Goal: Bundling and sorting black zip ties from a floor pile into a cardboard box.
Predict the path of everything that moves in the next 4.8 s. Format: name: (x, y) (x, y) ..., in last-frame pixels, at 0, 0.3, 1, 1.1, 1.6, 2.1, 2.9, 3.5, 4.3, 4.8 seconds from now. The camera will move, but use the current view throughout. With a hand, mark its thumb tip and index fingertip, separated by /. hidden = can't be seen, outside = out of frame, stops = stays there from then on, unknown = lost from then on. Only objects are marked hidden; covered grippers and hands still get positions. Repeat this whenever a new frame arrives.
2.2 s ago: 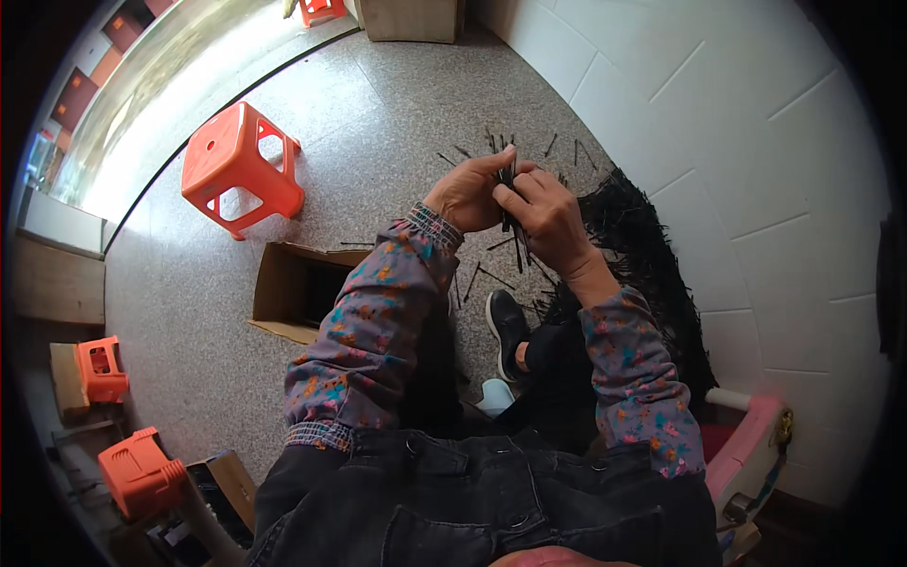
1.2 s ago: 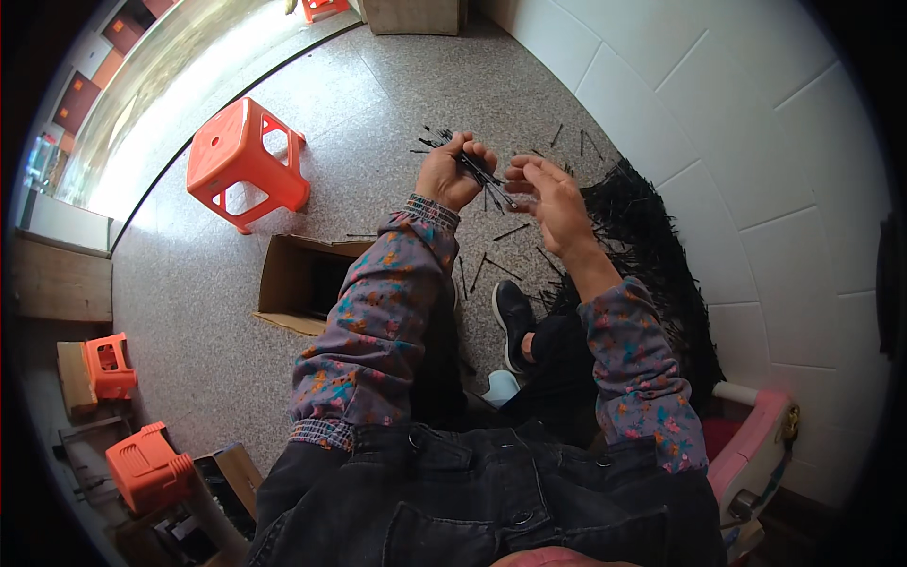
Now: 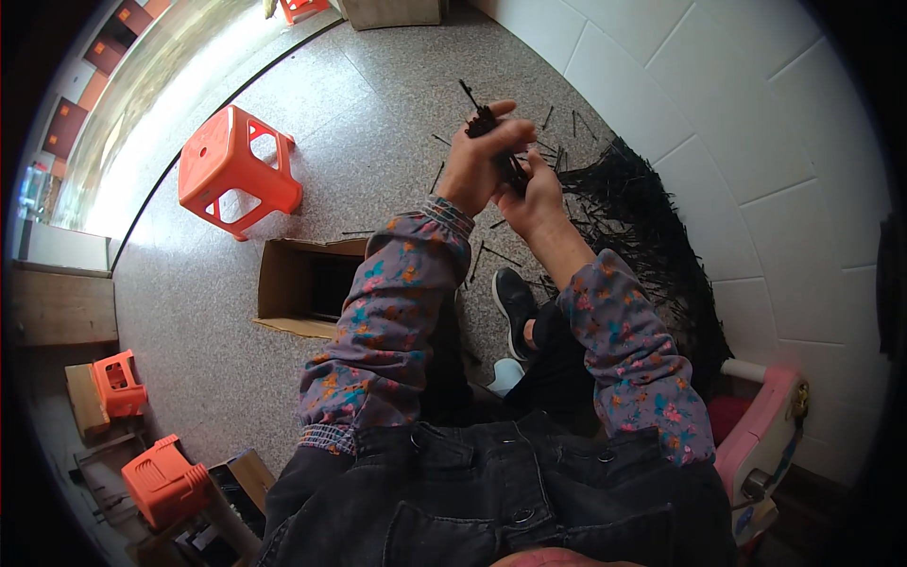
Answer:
bundle of black zip ties: (496, 146) (492, 144) (478, 147) (481, 151) (514, 140) (509, 140) (511, 139) (497, 139) (481, 141) (464, 142)
left hand: (494, 109)/(520, 109) (497, 120)/(512, 111) (487, 125)/(507, 123) (493, 134)/(514, 135) (485, 127)/(494, 127) (490, 127)/(497, 128) (448, 106)/(474, 113) (482, 117)/(485, 132) (474, 117)/(485, 123) (452, 109)/(472, 118)
right hand: (536, 150)/(506, 149) (542, 134)/(501, 140) (490, 164)/(468, 185) (485, 182)/(471, 201) (508, 152)/(497, 164) (504, 154)/(504, 170) (507, 154)/(500, 164) (499, 162)/(494, 171) (508, 151)/(506, 159) (510, 147)/(505, 164)

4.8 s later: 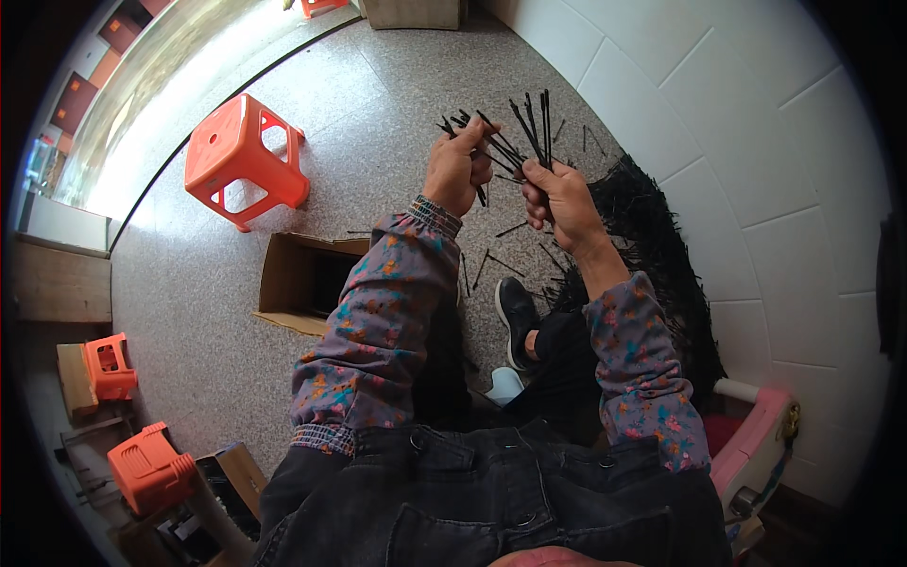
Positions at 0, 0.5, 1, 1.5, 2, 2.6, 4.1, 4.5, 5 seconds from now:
bundle of black zip ties: (485, 153) (450, 147) (450, 153) (423, 148) (448, 154) (435, 147) (484, 177) (534, 193) (538, 192)
left hand: (475, 119)/(493, 129) (441, 106)/(462, 117) (469, 116)/(483, 127) (418, 118)/(429, 117) (447, 110)/(469, 114) (428, 104)/(448, 113) (497, 146)/(526, 153) (534, 171)/(556, 185) (543, 179)/(554, 193)
right hand: (529, 162)/(523, 178) (523, 168)/(524, 180) (517, 174)/(520, 185) (525, 170)/(521, 190) (531, 176)/(526, 206) (512, 197)/(516, 224) (618, 267)/(619, 260) (580, 324)/(588, 324) (578, 286)/(599, 273)

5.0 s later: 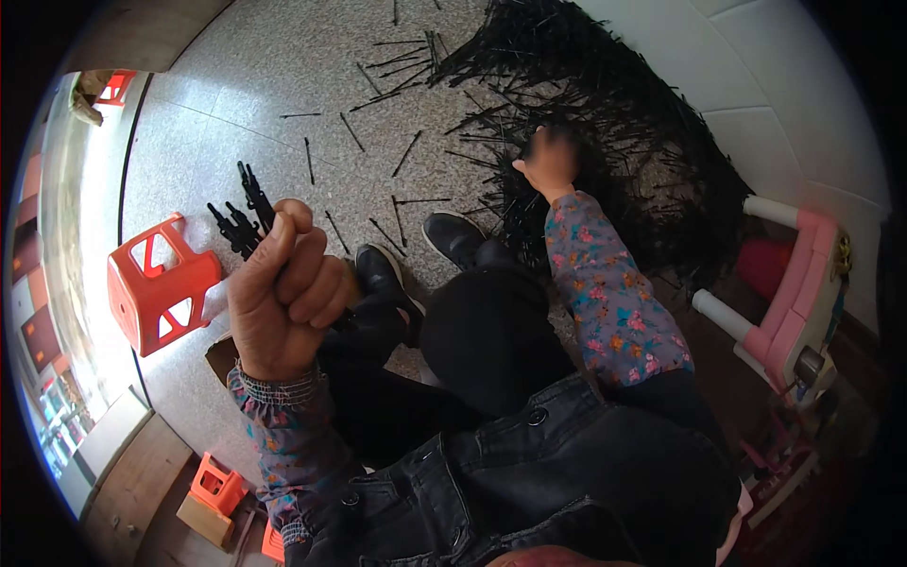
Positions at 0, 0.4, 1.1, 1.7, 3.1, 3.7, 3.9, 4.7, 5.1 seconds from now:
bundle of black zip ties: (276, 248) (273, 252) (263, 237) (226, 234) (188, 268) (284, 268) (289, 276) (294, 280) (249, 290)
small bunch of black zip ties: hidden hidden (612, 61) (290, 94) (294, 243) (288, 270) hidden hidden hidden
left hand: (274, 215)/(302, 219) (278, 212)/(300, 218) (264, 192)/(278, 194) (205, 196)/(218, 184) (157, 234)/(176, 223) (259, 218)/(319, 237) (277, 233)/(326, 246) (311, 267)/(340, 252) (230, 243)/(269, 251)
right hand: (527, 165)/(544, 137) (570, 179)/(571, 161) (616, 70)/(613, 62) (304, 82)/(300, 86) (287, 226)/(287, 200) (301, 245)/(291, 225) (324, 255)/(313, 240) (221, 156)/(239, 177) (589, 132)/(583, 135)

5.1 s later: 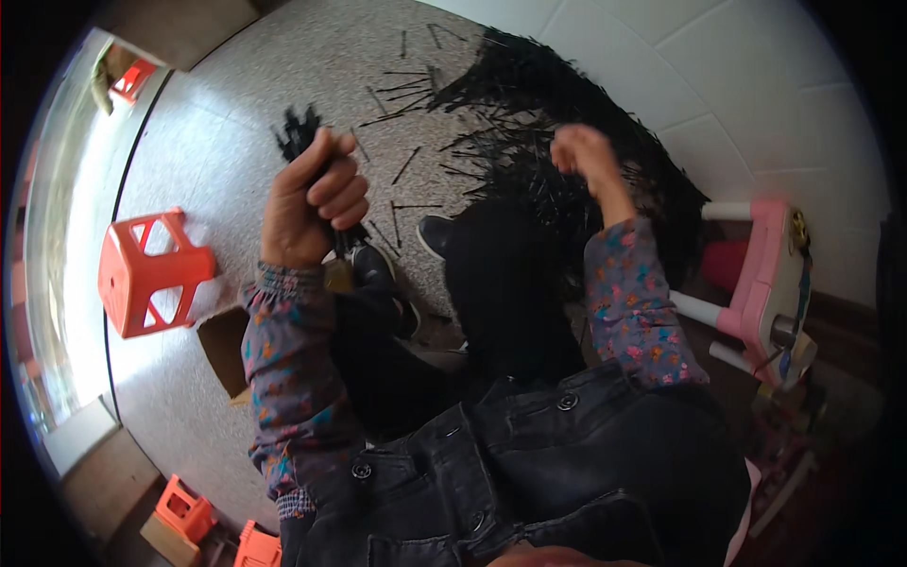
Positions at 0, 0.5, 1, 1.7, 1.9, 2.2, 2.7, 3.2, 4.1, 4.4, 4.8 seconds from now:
bundle of black zip ties: (320, 173) (329, 156) (326, 142) (307, 176) (336, 171) (305, 161) (313, 156) (348, 145) (316, 148) (328, 130) (342, 122)
handful of black zip ties: hidden hidden hidden (524, 185) (573, 188) (597, 158) (563, 77) (474, 68) (408, 116) stops
left hand: (317, 135)/(354, 139) (319, 123)/(350, 129) (322, 134)/(349, 148) (305, 142)/(321, 148) (337, 127)/(349, 137) (311, 122)/(322, 129) (320, 115)/(326, 130) (366, 113)/(360, 132) (332, 110)/(351, 115) (361, 108)/(366, 106) (377, 105)/(373, 97)
right hand: (560, 134)/(555, 138) (524, 209)/(529, 208) (492, 194)/(504, 180) (523, 180)/(529, 186) (563, 194)/(572, 194) (589, 164)/(598, 164) (541, 75)/(550, 93) (456, 47)/(464, 72) (401, 134)/(413, 126) (411, 139)/(415, 117) (411, 140)/(412, 120)

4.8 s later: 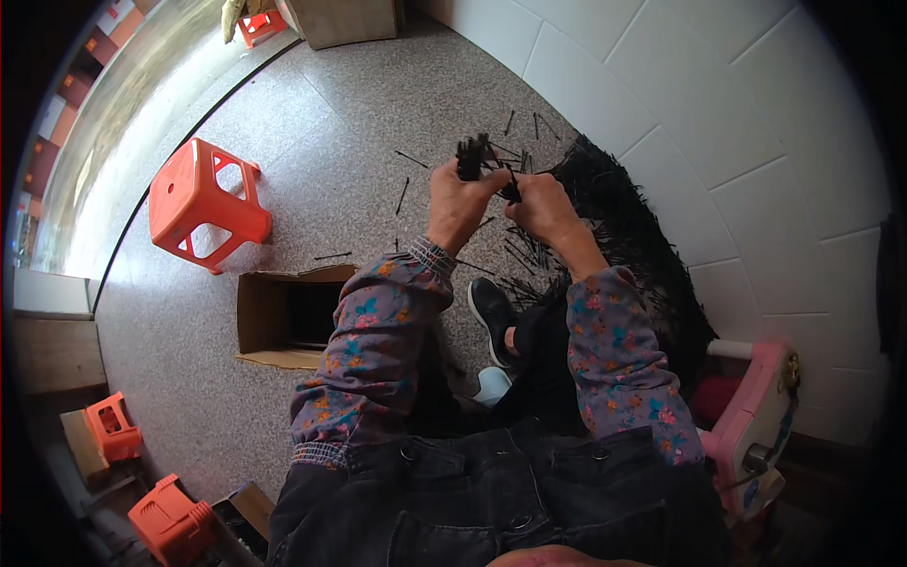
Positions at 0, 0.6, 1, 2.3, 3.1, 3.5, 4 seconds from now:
bundle of black zip ties: (472, 170) (421, 165) (457, 184) (430, 174) (474, 188) (461, 186) (449, 184)
handful of black zip ties: (510, 187) (546, 195) (573, 179) (550, 182) (520, 203) (520, 194) (526, 177)
left hand: (504, 171)/(501, 163) (443, 135)/(451, 144) (472, 150)/(480, 167) (428, 130)/(439, 154) (509, 181)/(500, 196) (483, 163)/(485, 172) (475, 156)/(474, 160)
right hand: (507, 207)/(512, 191) (535, 186)/(545, 183) (572, 148)/(568, 161) (562, 144)/(555, 159) (502, 201)/(500, 206) (508, 188)/(507, 201) (520, 173)/(510, 183)

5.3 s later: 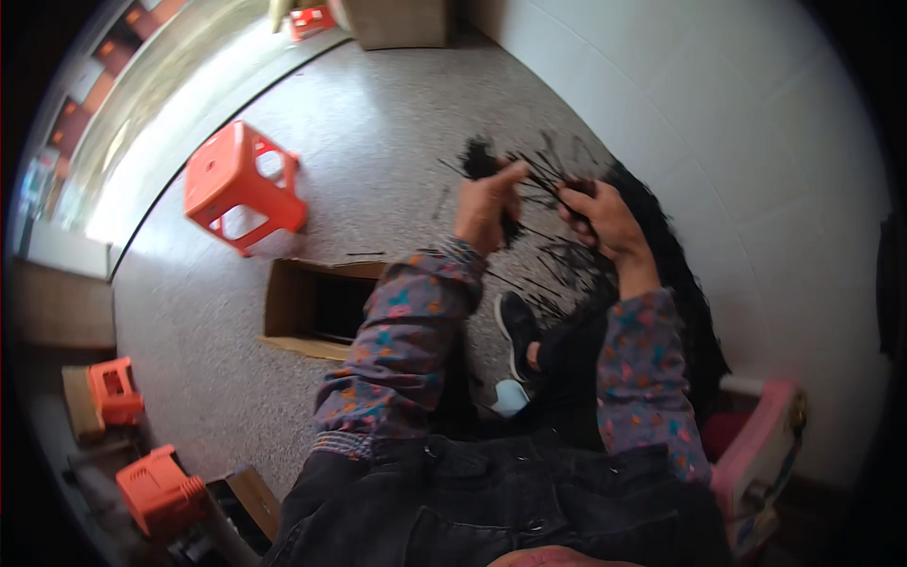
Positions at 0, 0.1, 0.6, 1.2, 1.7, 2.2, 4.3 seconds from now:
bundle of black zip ties: (490, 187) (499, 191) (506, 187) (496, 185) (511, 204) (522, 234) (547, 224)
handful of black zip ties: (570, 196) (573, 203) (585, 195) (598, 195) (582, 190) (562, 215) hidden
left hand: (525, 169)/(516, 173) (531, 172)/(525, 181) (533, 166)/(530, 177) (503, 150)/(515, 169) (527, 171)/(535, 187) (549, 188)/(550, 238) (568, 223)/(573, 224)
right hand: (564, 192)/(559, 193) (569, 198)/(566, 200) (576, 196)/(573, 195) (589, 195)/(585, 194) (582, 194)/(576, 193) (568, 226)/(563, 226) (613, 157)/(578, 155)

